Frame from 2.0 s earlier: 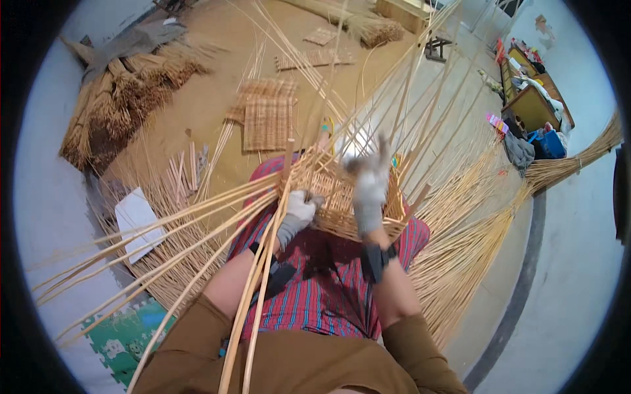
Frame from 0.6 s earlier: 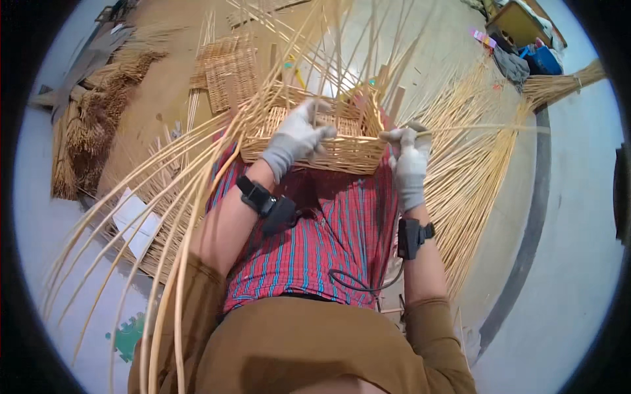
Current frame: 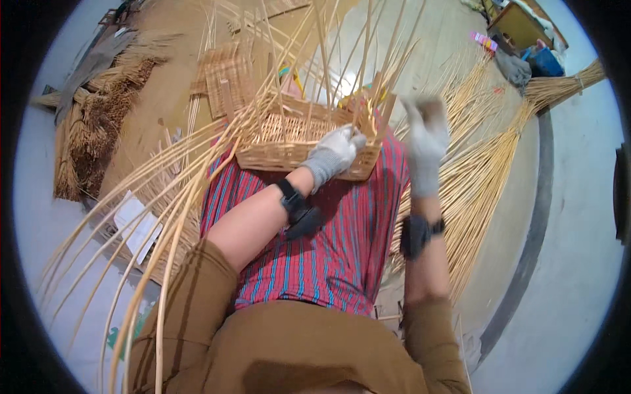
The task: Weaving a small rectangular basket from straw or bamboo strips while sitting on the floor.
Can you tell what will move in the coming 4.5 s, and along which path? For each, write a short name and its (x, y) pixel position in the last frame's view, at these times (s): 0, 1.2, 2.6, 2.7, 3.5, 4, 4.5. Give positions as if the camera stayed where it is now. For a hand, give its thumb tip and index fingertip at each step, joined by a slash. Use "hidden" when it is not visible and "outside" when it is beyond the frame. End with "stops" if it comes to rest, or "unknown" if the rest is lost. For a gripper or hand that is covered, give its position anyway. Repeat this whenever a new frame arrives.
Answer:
thin weaving strip: (386, 108) (469, 149) hidden hidden hidden hidden hidden
left hand: (361, 140)/(355, 138) (360, 174)/(371, 130) (224, 168)/(228, 169) (219, 175)/(218, 167) (215, 144)/(214, 136) (219, 157)/(217, 156) (222, 170)/(224, 170)
right hand: (408, 104)/(414, 105) (472, 147)/(454, 127) (368, 134)/(380, 127) (318, 156)/(325, 145) (246, 142)/(252, 139) (243, 146)/(247, 143) (240, 168)/(238, 159)

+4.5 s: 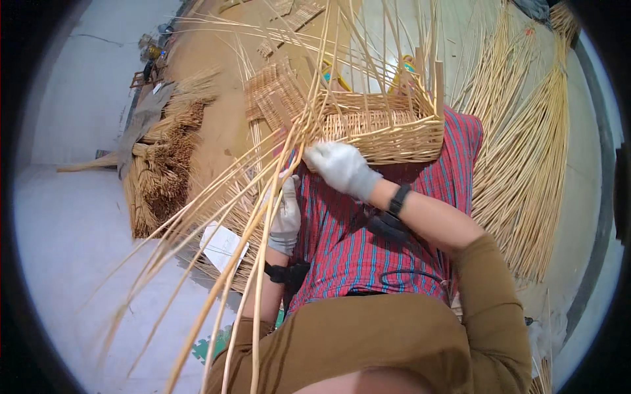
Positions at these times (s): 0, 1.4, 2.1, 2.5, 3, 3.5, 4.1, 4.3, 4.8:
rectangular wicker basket: (375, 128) (374, 131) (372, 125) (368, 117) (354, 131) (362, 127) (367, 120) (362, 127) (369, 129)
thin weaving strip: hidden (284, 259) (258, 212) (331, 156) (379, 133) (464, 115) (284, 50) (325, 54) (468, 114)
left hand: (292, 178)/(294, 178) (305, 197)/(276, 158) (250, 143)/(264, 141) (249, 144)/(262, 155) (313, 168)/(297, 159) (336, 155)/(323, 146) (327, 152)/(319, 145) (324, 155)/(316, 147) (360, 145)/(360, 141)
right hand: (309, 173)/(306, 166) (287, 264)/(280, 240) (268, 240)/(290, 231) (334, 140)/(338, 169) (370, 110)/(368, 127) (383, 128)/(385, 125) (300, 84)/(283, 57) (326, 93)/(329, 53) (408, 117)/(412, 106)

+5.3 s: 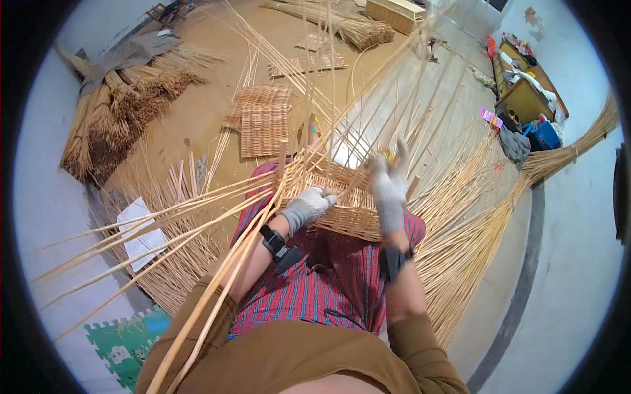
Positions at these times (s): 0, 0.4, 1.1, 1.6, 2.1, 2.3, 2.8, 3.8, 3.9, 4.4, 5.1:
thin weaving strip: (380, 158) (356, 146) (438, 216) (443, 231) (418, 216) (420, 228) (472, 232) stops
thin weaving strip: hidden hidden hidden hidden hidden hidden (347, 129) (443, 191) (436, 192) (360, 152) (322, 110)
left hand: (335, 196)/(326, 199) (333, 193)/(326, 200) (342, 194)/(338, 198) (363, 199)/(362, 194) (373, 203)/(361, 205) (356, 219)/(356, 201) (282, 221)/(274, 192) (279, 222)/(270, 192) (280, 222)/(270, 192) (316, 191)/(311, 187) (309, 184)/(302, 183)
right hand: (373, 171)/(387, 152) (335, 168)/(351, 153) (406, 210)/(397, 208) (422, 219)/(425, 218) (435, 204)/(443, 195) (397, 237)/(391, 236) (302, 151)/(327, 144) (394, 200)/(370, 211) (396, 200)/(373, 212) (347, 177)/(354, 156) (317, 135)/(324, 103)

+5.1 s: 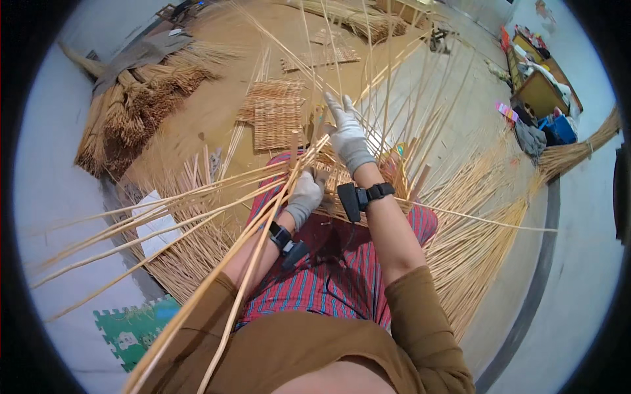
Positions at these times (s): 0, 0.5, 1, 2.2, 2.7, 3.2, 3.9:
thin weaving strip: (330, 98) (454, 185) (442, 216) (401, 182) (450, 217) (429, 194) (486, 191)
left hand: (321, 175)/(314, 173) (339, 177)/(321, 177) (363, 193)/(360, 192) (370, 189)/(360, 193) (380, 186)/(363, 193) (405, 187)/(396, 191) (265, 195)/(268, 191)
right hand: (327, 125)/(333, 93) (395, 189)/(381, 188) (414, 201)/(417, 201) (428, 169)/(432, 164) (428, 201)/(428, 200) (438, 160)/(444, 158) (320, 236)/(320, 230)

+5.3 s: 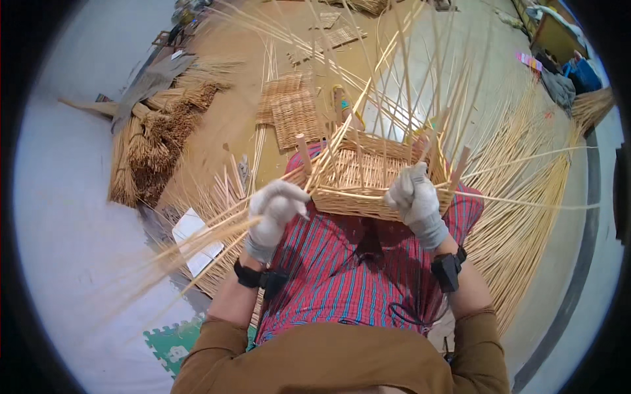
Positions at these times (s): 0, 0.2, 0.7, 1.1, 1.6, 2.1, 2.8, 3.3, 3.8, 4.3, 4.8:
thin weaving strip: (375, 197) (379, 185) (464, 181) (432, 183) (458, 195) (435, 206) (295, 299) (238, 277) (274, 285) (336, 274) (353, 272)
left hand: (284, 190)/(299, 185) (310, 211)/(300, 194) (313, 179)/(307, 163) (307, 181)/(307, 169) (298, 177)/(297, 170) (319, 151)/(316, 152) (310, 192)/(299, 179) (305, 193)/(294, 178) (307, 192)/(294, 175) (324, 182)/(330, 147) (327, 179)/(343, 161)
right hand: (427, 164)/(413, 196) (425, 171)/(408, 201) (405, 166)/(399, 162) (337, 192)/(332, 188) (422, 195)/(414, 194) (402, 210)/(398, 206) (294, 259)/(286, 248) (247, 236)/(242, 229) (277, 224)/(269, 209) (298, 231)/(292, 215) (311, 229)/(301, 214)

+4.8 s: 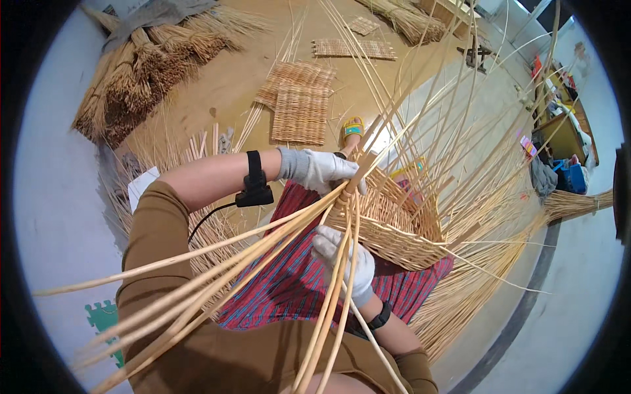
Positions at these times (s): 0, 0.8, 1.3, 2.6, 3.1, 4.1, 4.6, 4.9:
thin weaving strip: (355, 310) (392, 299) (429, 242) (433, 236) (383, 140) (428, 239) (438, 243) (419, 235)
left hand: (335, 202)/(359, 192) (334, 211)/(349, 198) (344, 214)/(353, 175) (349, 213)/(337, 182) (342, 206)/(331, 182) (334, 173)/(342, 180) (345, 233)/(344, 222) (377, 217)/(366, 213)
right hand: (314, 255)/(316, 241) (361, 259)/(368, 256) (388, 224)/(389, 222) (359, 213)/(380, 213) (366, 187)/(365, 164) (349, 225)/(362, 187) (424, 242)/(431, 236) (443, 231)/(455, 223)

